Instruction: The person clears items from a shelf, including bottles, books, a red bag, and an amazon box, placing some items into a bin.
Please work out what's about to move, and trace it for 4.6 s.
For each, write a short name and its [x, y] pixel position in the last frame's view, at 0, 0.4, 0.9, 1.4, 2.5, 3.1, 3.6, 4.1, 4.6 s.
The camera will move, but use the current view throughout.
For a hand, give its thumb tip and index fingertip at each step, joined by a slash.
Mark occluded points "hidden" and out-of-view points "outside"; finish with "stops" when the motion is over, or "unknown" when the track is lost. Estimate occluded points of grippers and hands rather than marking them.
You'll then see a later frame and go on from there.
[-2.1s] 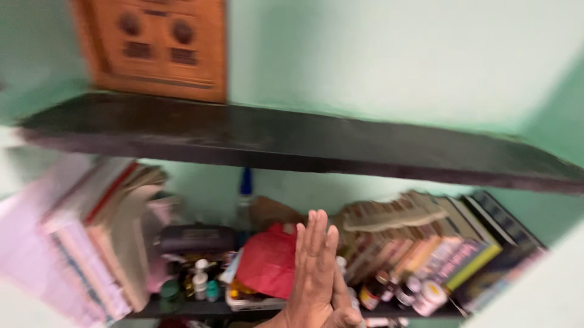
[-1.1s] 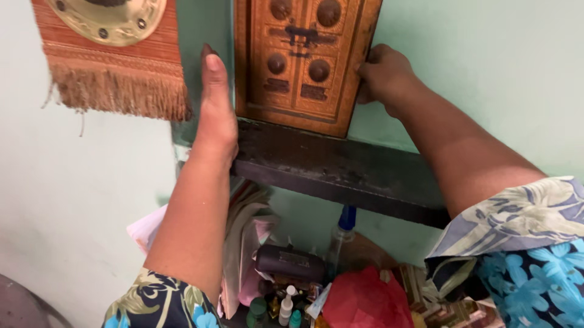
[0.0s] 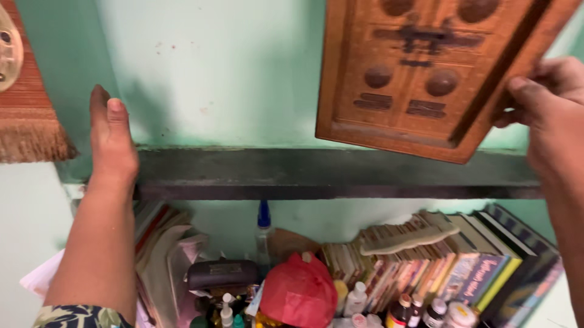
wooden plaque with ornate door design: [427, 50] [565, 89] outside outside outside outside outside outside hidden
left hand: [115, 103]/[99, 87] [211, 138]/[172, 94] [522, 293]/[498, 230] outside outside outside outside outside [400, 250]/[392, 211]
right hand: [519, 79]/[518, 74] outside outside outside outside outside outside outside [501, 279]/[528, 245]

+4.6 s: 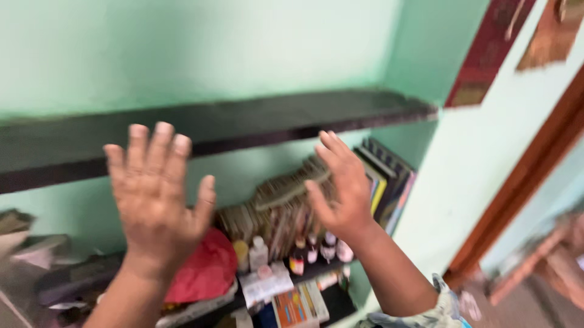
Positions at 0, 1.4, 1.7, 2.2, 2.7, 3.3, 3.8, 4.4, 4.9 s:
left hand: [210, 178]/[183, 139] [169, 187]/[141, 154] [161, 184]/[139, 159] [151, 179]/[135, 159] [162, 178]/[149, 158] [180, 160]/[168, 140] [269, 215]/[261, 209] outside outside
right hand: [311, 182]/[321, 146] [298, 157]/[300, 134] [300, 155]/[301, 135] [295, 143]/[297, 130] [305, 141]/[304, 131] [322, 132]/[328, 109] [381, 325]/[386, 306] outside outside

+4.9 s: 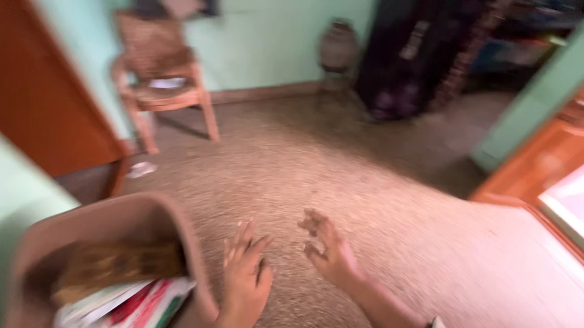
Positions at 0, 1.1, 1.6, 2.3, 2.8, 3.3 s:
left hand: [265, 260]/[270, 237] [390, 148]/[392, 130] [408, 119]/[411, 104] [432, 89]/[433, 75] [437, 71]/[440, 60] [452, 64]/[457, 57]
right hand: [305, 246]/[300, 223] [409, 162]/[411, 150] [429, 128]/[432, 117] [439, 95]/[442, 86] [449, 84]/[451, 76] [466, 72]/[467, 67]

